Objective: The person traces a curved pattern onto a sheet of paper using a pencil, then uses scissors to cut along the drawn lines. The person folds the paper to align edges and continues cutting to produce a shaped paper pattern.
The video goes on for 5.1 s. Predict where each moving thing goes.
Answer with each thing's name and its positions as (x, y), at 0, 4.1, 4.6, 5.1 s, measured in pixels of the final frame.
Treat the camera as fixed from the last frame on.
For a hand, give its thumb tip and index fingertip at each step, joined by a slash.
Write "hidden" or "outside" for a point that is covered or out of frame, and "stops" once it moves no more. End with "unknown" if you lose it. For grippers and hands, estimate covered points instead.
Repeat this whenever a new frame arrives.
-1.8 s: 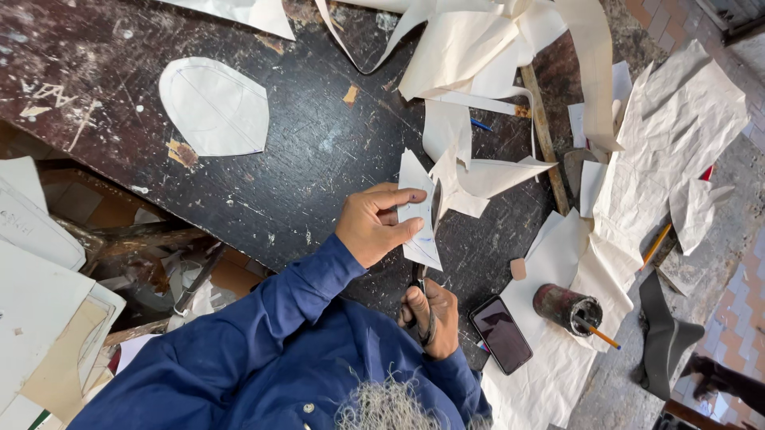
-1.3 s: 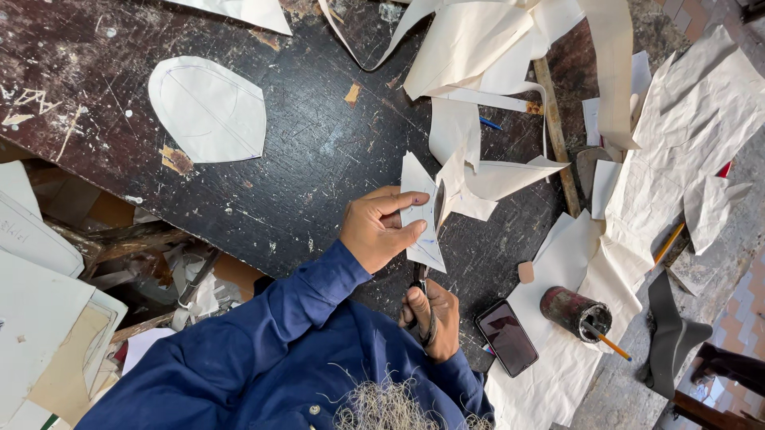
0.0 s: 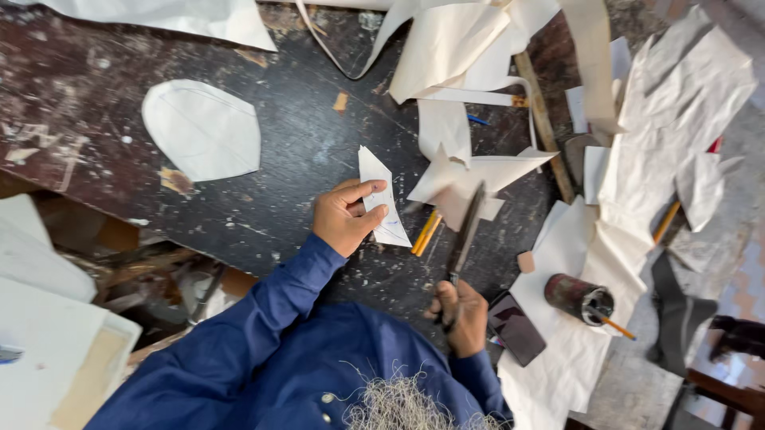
right hand: (442, 282)/(434, 293) outside outside outside

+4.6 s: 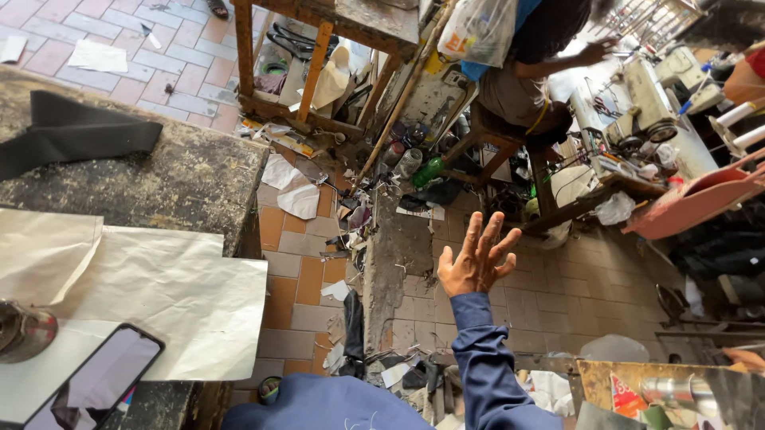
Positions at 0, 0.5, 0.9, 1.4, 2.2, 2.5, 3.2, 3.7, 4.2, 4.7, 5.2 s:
right hand: (444, 248)/(477, 208) (352, 320)/(354, 295) outside outside outside outside outside outside outside outside outside

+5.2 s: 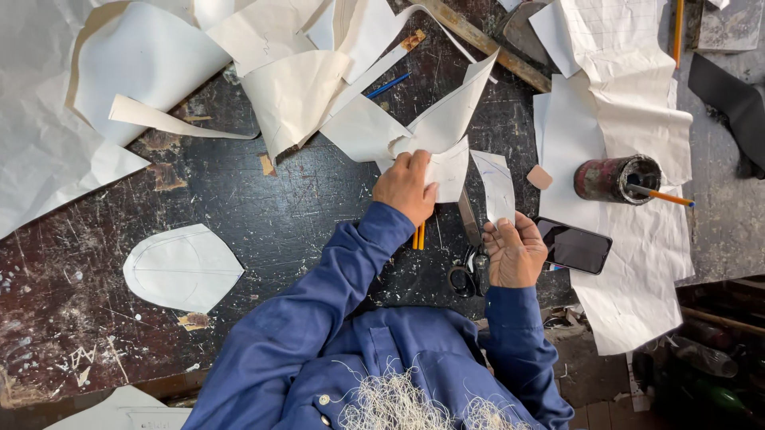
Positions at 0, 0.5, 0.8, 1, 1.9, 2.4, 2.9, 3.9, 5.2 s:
narrow curved paper pattern with blue marks: (496, 188) (461, 197) (356, 226) (357, 213) (252, 294) (241, 308) (258, 302) (230, 302) (260, 296)
wide folded arch-shaped paper pattern: (445, 171) (352, 231) (314, 262) (313, 251) (306, 252) (306, 254) (303, 255) (293, 258) (356, 243)
left hand: (437, 186)/(425, 162) (339, 222)/(341, 203) (310, 240)/(318, 222) (295, 219)/(294, 189) (279, 281)/(266, 271) (273, 304)/(274, 296) (282, 301)/(286, 293) (252, 256)/(236, 236) (319, 225)/(318, 213)
right hand: (506, 220)/(509, 213) (482, 225)/(484, 216) (401, 232)/(400, 223) (399, 226)/(399, 216) (325, 264)/(314, 224) (327, 263)/(316, 224) (317, 260)/(320, 221) (380, 213)/(369, 186) (381, 230)/(375, 203)

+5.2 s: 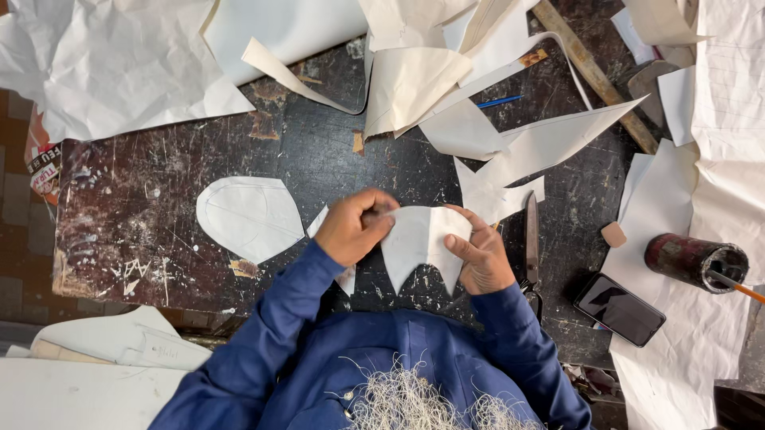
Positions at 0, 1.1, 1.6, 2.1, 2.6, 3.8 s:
wide folded arch-shaped paper pattern: (424, 242) (554, 254) (517, 160) (585, 163) (582, 163) (453, 182)
curled cream paper sheet: (412, 81) (444, 128) (516, 94) (518, 137) (514, 137) (433, 225)
left hand: (391, 214)/(393, 203) (449, 86)/(436, 94) (484, 58)/(523, 21) (497, 37)/(500, 43) (501, 111)/(477, 91) (423, 216)/(421, 175)
right hand: (448, 237)/(446, 209) (571, 273)/(573, 268) (547, 156)/(542, 135) (618, 165)/(617, 150) (607, 169)/(603, 157) (472, 189)/(488, 164)

